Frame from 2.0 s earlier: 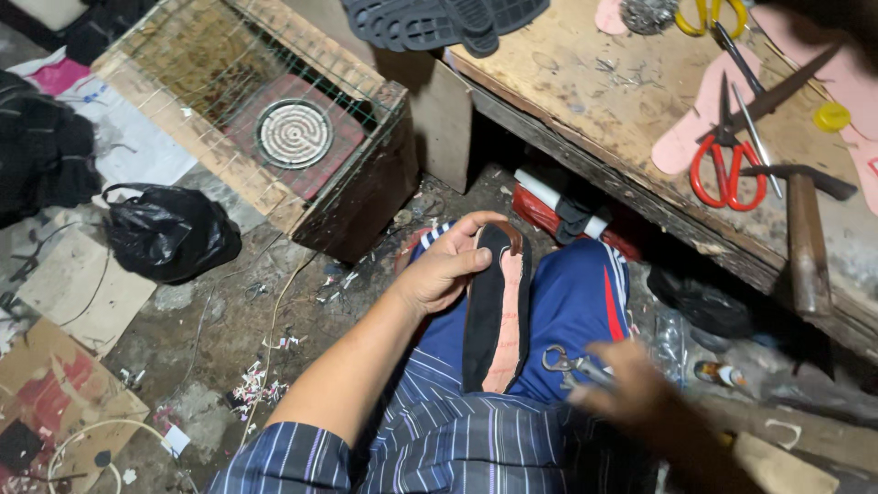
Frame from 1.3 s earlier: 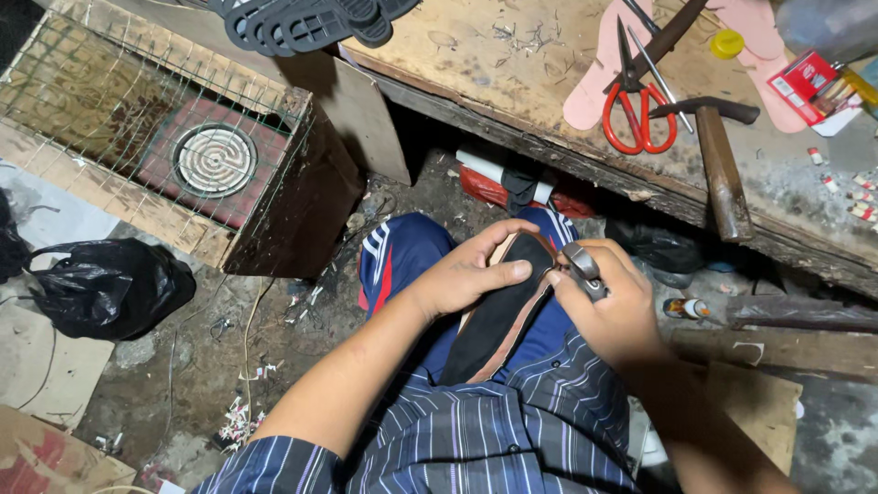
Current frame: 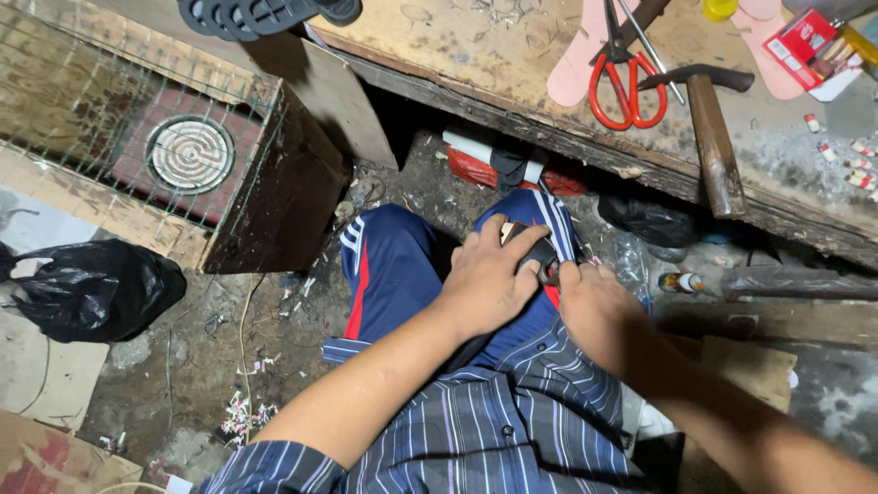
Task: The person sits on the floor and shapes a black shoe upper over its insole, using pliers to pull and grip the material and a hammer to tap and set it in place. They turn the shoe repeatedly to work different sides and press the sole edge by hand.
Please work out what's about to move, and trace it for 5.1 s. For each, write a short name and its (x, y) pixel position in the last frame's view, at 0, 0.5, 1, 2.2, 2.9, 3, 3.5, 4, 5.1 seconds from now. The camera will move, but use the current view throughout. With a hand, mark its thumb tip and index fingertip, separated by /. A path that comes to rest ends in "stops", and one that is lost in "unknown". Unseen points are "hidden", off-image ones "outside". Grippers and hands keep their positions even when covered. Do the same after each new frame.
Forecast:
black shoe on a last: (502, 285) (498, 269) (502, 270) (502, 283) (486, 295) (477, 296) (491, 314) (495, 315) (444, 257)
metal pliers: (562, 280) (564, 281) (573, 279) (562, 296) (562, 330) (540, 342) (551, 327) (547, 328) (550, 344)
wooden-handled hammer: (709, 133) (709, 133) (709, 133) (709, 133) (709, 133) (709, 133) (709, 133) (709, 133) (709, 163)
left hand: (533, 271)/(543, 228) (534, 272)/(547, 237) (540, 279)/(551, 247) (539, 298)/(547, 265) (507, 288)/(526, 241) (498, 283)/(516, 242) (510, 303)/(532, 274) (522, 308)/(529, 286) (493, 275)/(505, 211)
right hand: (570, 290)/(572, 276) (556, 299)/(562, 284) (554, 300)/(572, 300) (548, 315)/(568, 310) (551, 351)/(558, 317) (546, 355)/(548, 320) (542, 355)/(545, 329) (546, 338)/(569, 329) (706, 222)/(691, 206)

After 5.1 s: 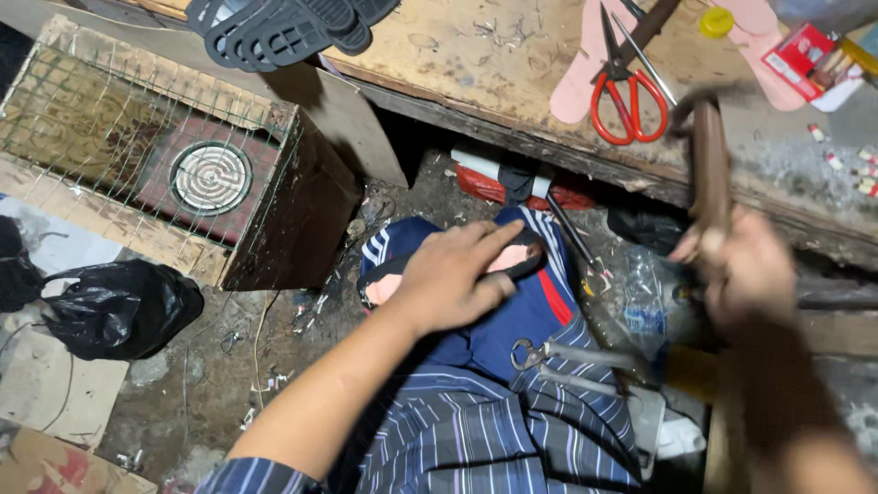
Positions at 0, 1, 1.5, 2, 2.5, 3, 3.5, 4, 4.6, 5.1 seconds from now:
black shoe on a last: (453, 272) (452, 265) (453, 268) (452, 267) (448, 267) (465, 215) (428, 262) (395, 282) (402, 312) (457, 243)
wooden-handled hammer: (711, 176) (654, 285) (601, 279) (579, 290) (649, 259) (680, 274) (500, 270) (500, 279) (497, 280) (658, 303)
left hand: (501, 289)/(511, 226) (511, 289)/(504, 226) (508, 297)/(504, 228) (512, 292)/(497, 217) (519, 281)/(502, 239) (492, 241)/(460, 190) (461, 280)/(422, 215) (431, 299)/(382, 231) (336, 223)/(381, 230) (359, 199)/(379, 200)
right hand: (712, 234)/(697, 217) (596, 319)/(611, 321) (613, 330)/(619, 307) (589, 326)/(614, 312) (621, 309)/(644, 254) (632, 303)/(652, 257) (563, 323)/(569, 272) (558, 311)/(567, 250) (522, 304)/(531, 257) (621, 257)/(647, 220)

